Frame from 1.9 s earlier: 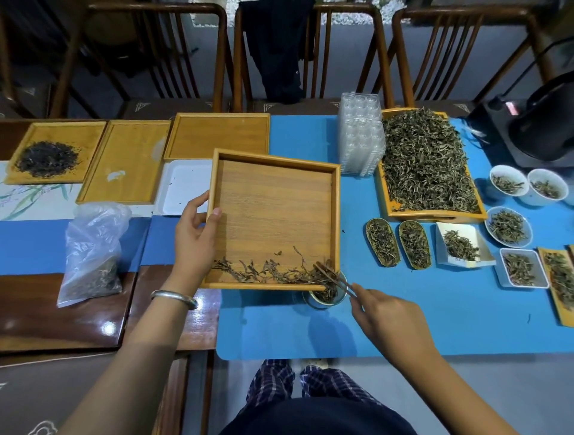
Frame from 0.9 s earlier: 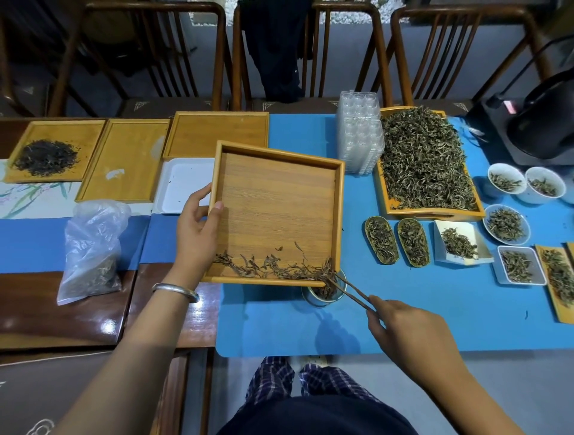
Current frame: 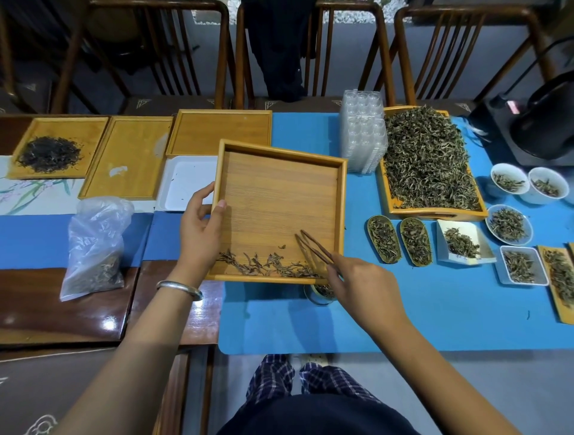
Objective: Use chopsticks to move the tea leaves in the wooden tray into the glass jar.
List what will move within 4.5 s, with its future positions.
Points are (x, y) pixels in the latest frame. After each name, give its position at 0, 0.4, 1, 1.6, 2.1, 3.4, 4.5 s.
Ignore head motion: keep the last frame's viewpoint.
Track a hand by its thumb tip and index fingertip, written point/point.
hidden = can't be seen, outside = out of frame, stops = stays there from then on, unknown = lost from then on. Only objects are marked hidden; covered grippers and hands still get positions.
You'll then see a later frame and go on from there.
wooden chopstick-style tea tongs: (321, 253) (341, 283) (243, 265) (315, 274) (345, 278) (303, 275) (360, 271)
small bunch of dried tea leaves: (267, 265) (272, 266) (242, 264) (306, 270) (328, 287) stops
right hand: (331, 270)/(339, 272) (356, 313)/(357, 302) (260, 271)/(257, 259) (331, 292)/(328, 277) (359, 296)/(358, 284) (319, 290)/(323, 289) (373, 279)/(370, 275)

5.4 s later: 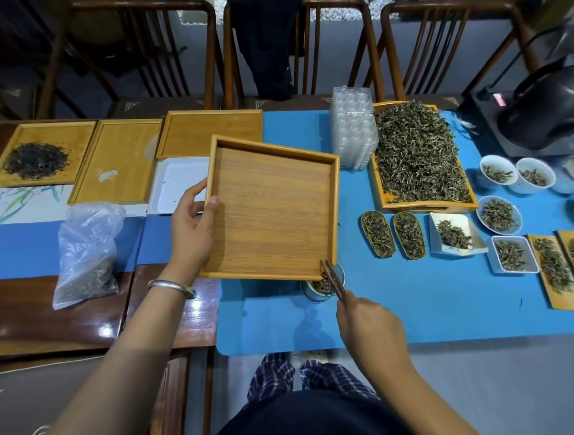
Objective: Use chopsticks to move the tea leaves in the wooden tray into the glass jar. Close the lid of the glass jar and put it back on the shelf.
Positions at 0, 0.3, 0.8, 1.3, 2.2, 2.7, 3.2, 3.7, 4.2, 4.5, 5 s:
square wooden tray with notched corner: (272, 209) (270, 210) (268, 220) (211, 247) (186, 265) (190, 258) stops
wooden chopstick-style tea tongs: (335, 283) (342, 298) (353, 235) (284, 227) (243, 253) (241, 254) (241, 252) (292, 233) (350, 270) (349, 264) (319, 233)
clear glass jar: (321, 286) (321, 286) (321, 286) (321, 286) (321, 286) (321, 286) (321, 286) (321, 286) (321, 281) (317, 264) (299, 245)
small bunch of dried tea leaves: (323, 284) (323, 284) (323, 284) (323, 284) (323, 284) (323, 284) (323, 284) (322, 283) (321, 282) (313, 266) (296, 246)
left hand: (212, 196)/(205, 178) (211, 196)/(206, 180) (204, 207)/(201, 196) (142, 245)/(140, 236) (139, 262)/(140, 254) (144, 254)/(145, 244) (145, 252)/(143, 242) (245, 263)/(244, 236) (335, 300)/(324, 258) (332, 278)/(317, 245) (309, 259)/(293, 225)
right hand: (348, 305)/(351, 311) (350, 313)/(362, 328) (354, 252)/(358, 250) (276, 244)/(295, 265) (234, 267)/(247, 282) (232, 266)/(244, 284) (233, 263)/(249, 277) (298, 251)/(294, 256) (364, 285)/(372, 288) (365, 274)/(375, 280) (344, 240)/(327, 245)

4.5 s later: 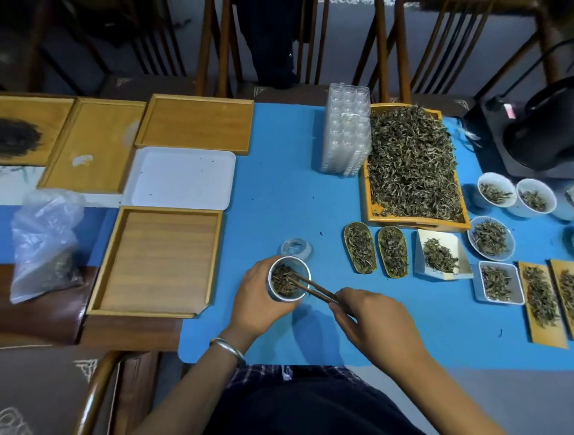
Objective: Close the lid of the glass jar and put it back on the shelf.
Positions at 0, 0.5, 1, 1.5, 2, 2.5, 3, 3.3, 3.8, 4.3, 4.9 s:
wooden chopstick-style tea tongs: (316, 290) (284, 252) (282, 246) (282, 257) (278, 263) (271, 263) (274, 266) (272, 276) (265, 281) (258, 269) (197, 221)
clear glass jar: (288, 280) (272, 257) (270, 252) (273, 255) (267, 258) (262, 257) (264, 258) (265, 262) (261, 266) (258, 267) (182, 255)
small bunch of dried tea leaves: (284, 281) (268, 257) (265, 253) (270, 256) (263, 258) (258, 257) (259, 256) (263, 261) (259, 264) (256, 266) (183, 256)
left hand: (301, 298)/(289, 260) (279, 275)/(266, 236) (282, 270)/(271, 231) (284, 275)/(276, 234) (280, 278)/(272, 237) (275, 275)/(262, 235) (273, 279)/(261, 236) (276, 283)/(267, 240) (272, 288)/(263, 245) (271, 287)/(257, 245) (203, 268)/(172, 238)
right hand: (331, 303)/(341, 310) (311, 265)/(293, 268) (302, 253)/(307, 261) (298, 258)/(303, 265) (297, 264)/(302, 271) (280, 263)/(296, 273) (294, 266)/(300, 276) (291, 270)/(295, 276) (288, 271)/(295, 277) (285, 270)/(279, 273) (228, 235)/(231, 234)

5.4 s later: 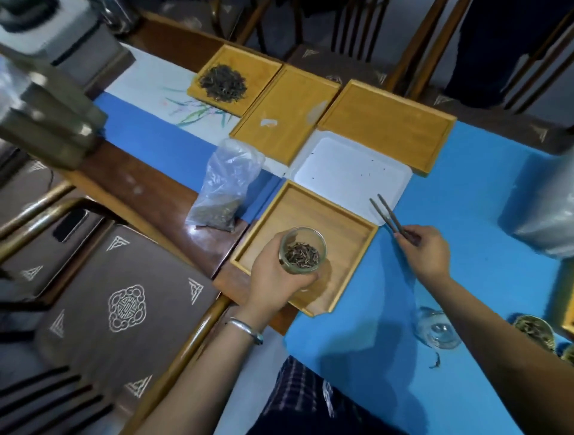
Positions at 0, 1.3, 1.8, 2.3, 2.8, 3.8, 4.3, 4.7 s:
wooden chopstick-style tea tongs: (393, 221) (396, 233) stops
clear glass jar: (302, 253) (403, 298) (406, 304) (421, 313) (445, 326) (440, 354) (435, 373) (445, 373)
round glass lid with knob: (439, 330) (450, 334) (452, 335) (511, 318) (529, 327) (531, 339) (539, 357) (521, 349)
small bunch of dried tea leaves: (302, 256) (402, 300) (405, 307) (419, 317) (446, 328) (424, 373) (418, 386) (430, 392)
left hand: (320, 276)/(301, 237) (411, 329)/(410, 285) (419, 336)/(413, 289) (431, 349)/(430, 300) (462, 362)/(459, 312) (469, 374)/(474, 331) (457, 382)/(477, 367) (484, 392)/(483, 368)
right hand: (398, 236)/(399, 235) (438, 304)/(453, 341) (444, 310)/(441, 331) (520, 301)/(483, 292) (468, 312)/(501, 299) (478, 312)/(477, 296) (483, 328)/(480, 311) (468, 330)/(467, 308)

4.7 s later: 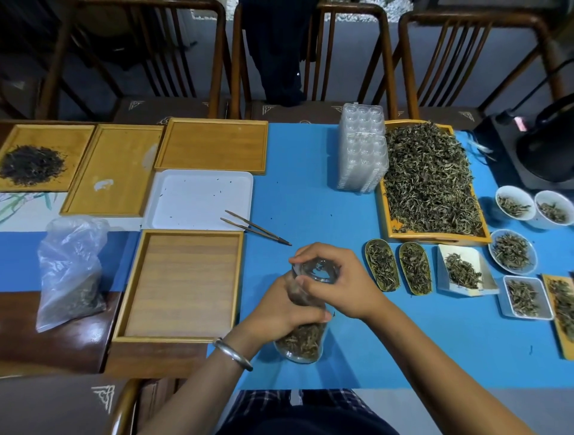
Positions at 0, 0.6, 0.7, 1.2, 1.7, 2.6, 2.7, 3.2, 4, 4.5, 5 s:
clear glass jar: (305, 318) (301, 326) (301, 330) (294, 344) (288, 328) (356, 285) (395, 293) outside hidden hidden hidden
round glass lid with knob: (317, 271) (312, 277) (312, 279) (311, 285) (300, 278) (373, 259) (416, 265) outside hidden hidden hidden
small bunch of dried tea leaves: (300, 340) (296, 350) (297, 354) (288, 363) (283, 351) (350, 302) (387, 309) outside hidden hidden hidden
left hand: (330, 315)/(328, 297) (321, 323)/(327, 286) (319, 326)/(331, 286) (307, 334)/(333, 321) (311, 320)/(315, 286) (371, 302)/(370, 260) (412, 311)/(411, 266) outside unknown
right hand: (300, 277)/(294, 262) (294, 286)/(288, 271) (295, 286)/(288, 272) (293, 288)/(280, 273) (280, 289)/(274, 273) (328, 309)/(356, 277) (365, 311)/(396, 280) outside unknown

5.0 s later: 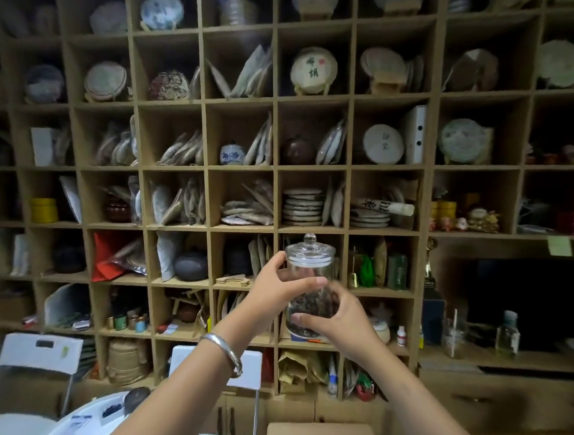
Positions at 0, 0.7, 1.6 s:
clear glass jar: (311, 299) (295, 216) (294, 215)
round glass lid with knob: (310, 250) (296, 195) (294, 200)
small bunch of dried tea leaves: (312, 310) (296, 220) (297, 217)
left hand: (326, 285)/(310, 255) (301, 209)/(297, 203) (299, 209)/(290, 202)
right hand: (291, 319)/(313, 280) (285, 223)/(306, 206) (287, 222)/(298, 211)

